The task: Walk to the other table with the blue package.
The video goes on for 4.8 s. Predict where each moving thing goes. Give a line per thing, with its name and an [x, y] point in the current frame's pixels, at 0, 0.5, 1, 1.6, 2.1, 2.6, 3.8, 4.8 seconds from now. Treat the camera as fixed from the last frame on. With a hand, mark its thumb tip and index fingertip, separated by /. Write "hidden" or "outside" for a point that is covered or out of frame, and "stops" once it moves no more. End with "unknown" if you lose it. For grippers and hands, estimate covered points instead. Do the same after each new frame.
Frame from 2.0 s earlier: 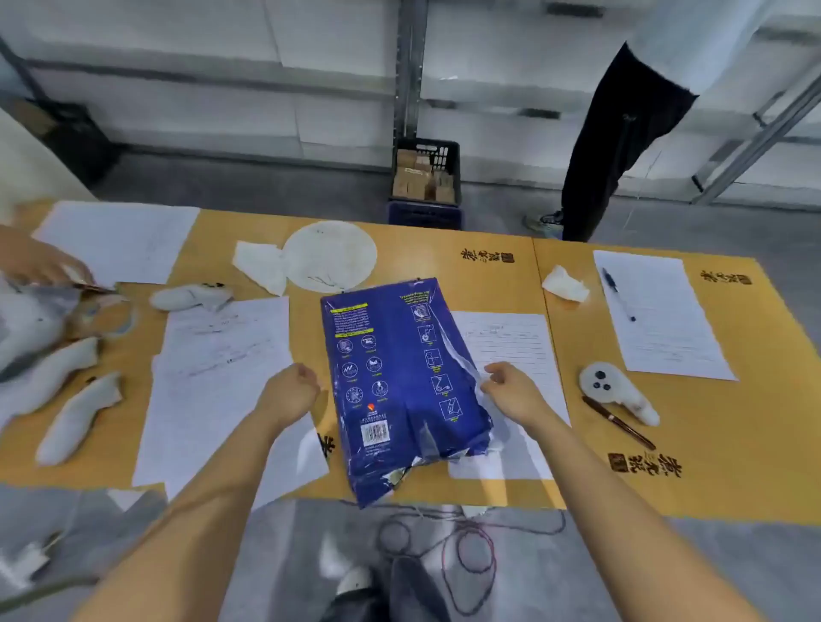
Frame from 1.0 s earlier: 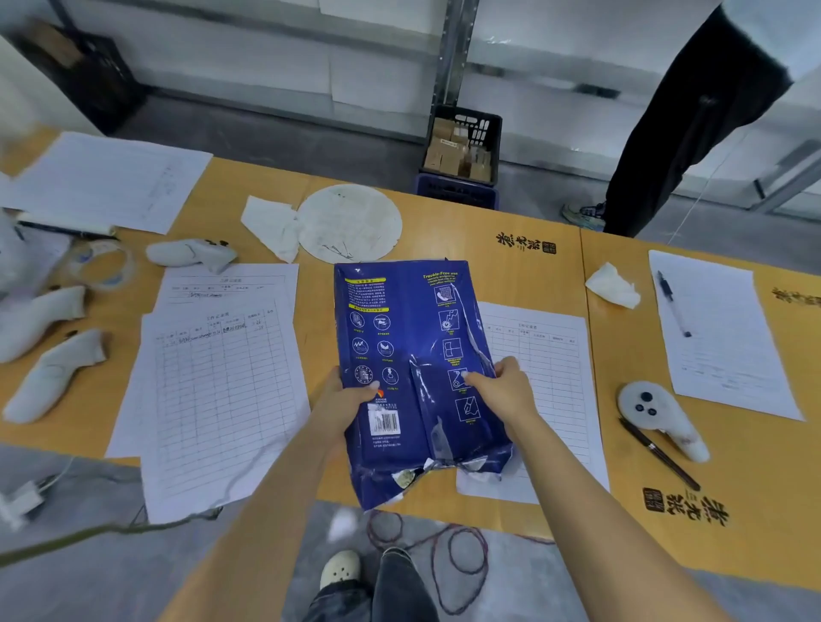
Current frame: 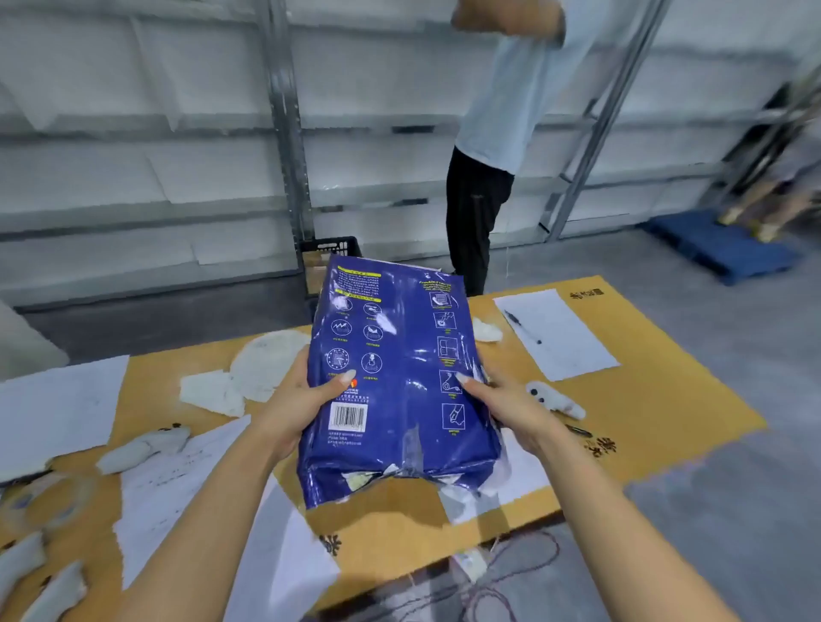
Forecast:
blue paper package: [395, 372] [628, 547] hidden hidden hidden hidden hidden hidden
left hand: [356, 374]/[345, 346] [575, 527]/[559, 466] outside unknown
right hand: [455, 373]/[454, 351] [756, 600]/[811, 538] unknown

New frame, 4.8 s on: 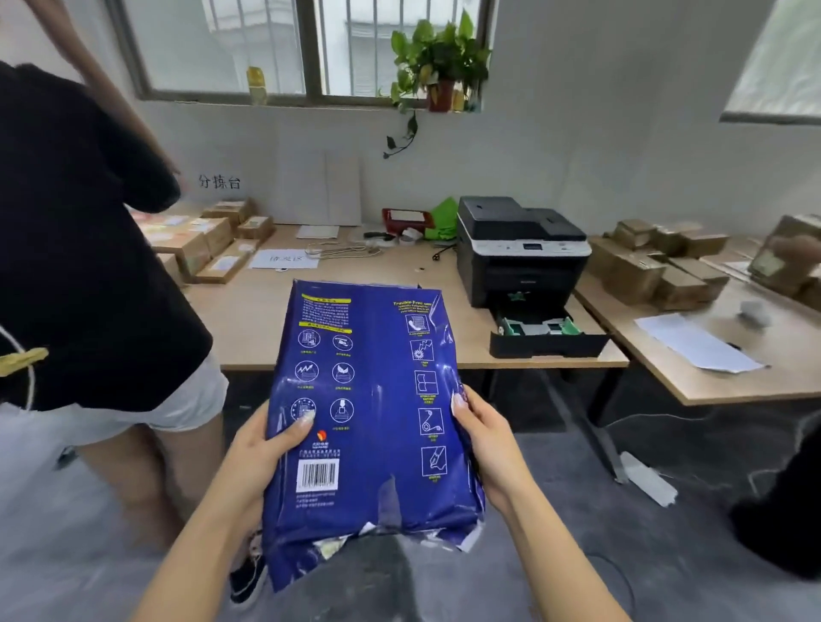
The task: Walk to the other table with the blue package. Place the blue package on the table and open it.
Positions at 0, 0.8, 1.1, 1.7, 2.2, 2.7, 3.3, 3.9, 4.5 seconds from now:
blue paper package: [372, 417] [433, 323] [446, 307] [431, 293] [425, 297] [425, 295] [422, 290] stops
left hand: [328, 425]/[320, 402] [399, 313]/[401, 307] [417, 299]/[418, 293] [408, 293]/[408, 291] [405, 296]/[401, 297] [408, 301]/[407, 298] [401, 307]/[394, 306] [403, 313]/[397, 311] [433, 323]/[430, 316]
right hand: [450, 398]/[438, 389] [483, 314]/[479, 311] [489, 299]/[484, 297] [464, 287]/[456, 289] [452, 296]/[448, 299] [449, 296]/[443, 296] [434, 306]/[433, 305] [429, 312]/[433, 312] [436, 333]/[438, 332]

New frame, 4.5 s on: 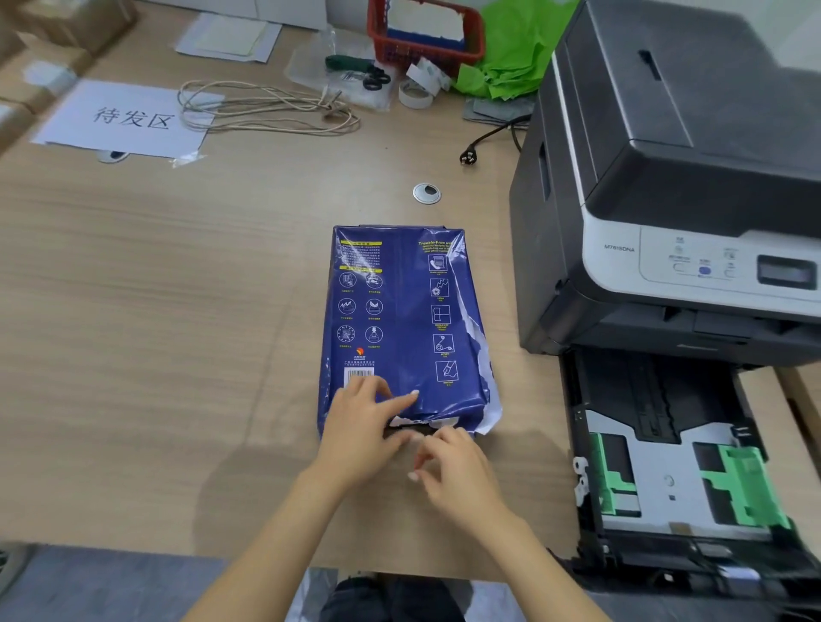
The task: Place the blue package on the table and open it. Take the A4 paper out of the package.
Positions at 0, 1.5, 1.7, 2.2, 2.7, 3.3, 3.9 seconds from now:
white A4 paper: hidden [462, 377] [462, 378] [465, 372] [466, 371] [472, 370] [412, 450]
left hand: [410, 434]/[409, 399] [405, 394]/[408, 383] [407, 393]/[410, 383] [409, 401]/[412, 384] [410, 404]/[412, 384] [410, 410]/[409, 378] [332, 445]/[324, 461]
right hand: [411, 469]/[417, 462] [474, 401]/[487, 375] [467, 403]/[482, 377] [457, 406]/[475, 377] [452, 406]/[474, 381] [456, 409]/[455, 400] [474, 483]/[470, 460]

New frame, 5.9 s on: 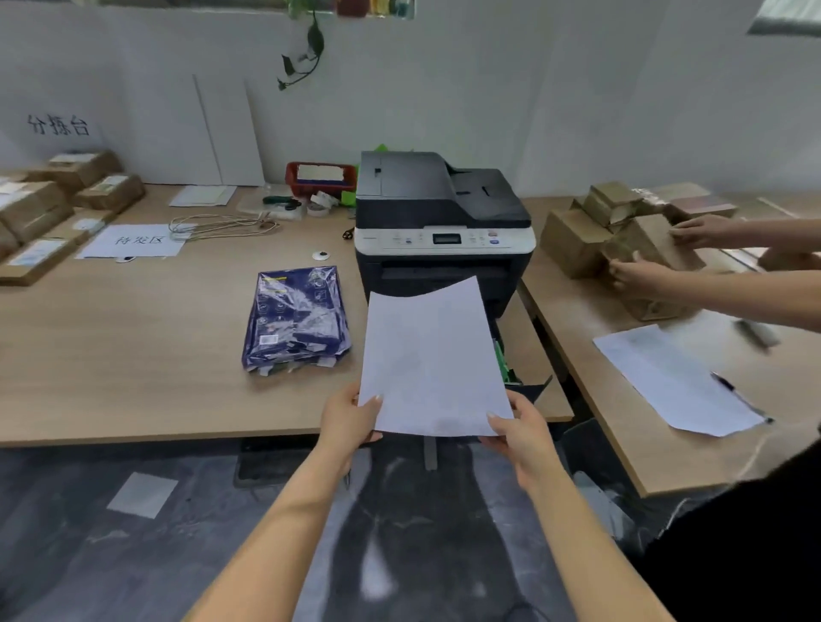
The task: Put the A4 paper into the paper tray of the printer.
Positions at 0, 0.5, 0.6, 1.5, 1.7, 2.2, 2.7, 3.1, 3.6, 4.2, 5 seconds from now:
white A4 paper: [432, 362] [453, 361] [454, 357] [454, 337] [452, 339] [451, 339] [451, 342] [451, 342] [450, 340] [445, 324] hidden
black printer paper tray: [511, 372] [511, 372] [511, 372] [511, 372] [511, 372] [511, 372] [511, 372] [511, 372] [457, 401] [449, 377] [439, 346]
left hand: [380, 393]/[383, 390] [412, 378]/[409, 374] [413, 374]/[407, 371] [417, 350]/[413, 352] [416, 359]/[411, 356] [418, 358]/[402, 359] [414, 364]/[406, 358] [401, 366]/[402, 369] [407, 399]/[360, 376] [407, 360]/[387, 369] [414, 307]/[378, 304]
right hand: [487, 414]/[489, 393] [509, 408]/[504, 392] [506, 402]/[502, 388] [491, 361]/[490, 350] [488, 364]/[486, 359] [496, 372]/[508, 363] [504, 371]/[504, 359] [507, 368]/[523, 353] [503, 404]/[543, 387] [492, 358]/[527, 350] [471, 307]/[505, 300]

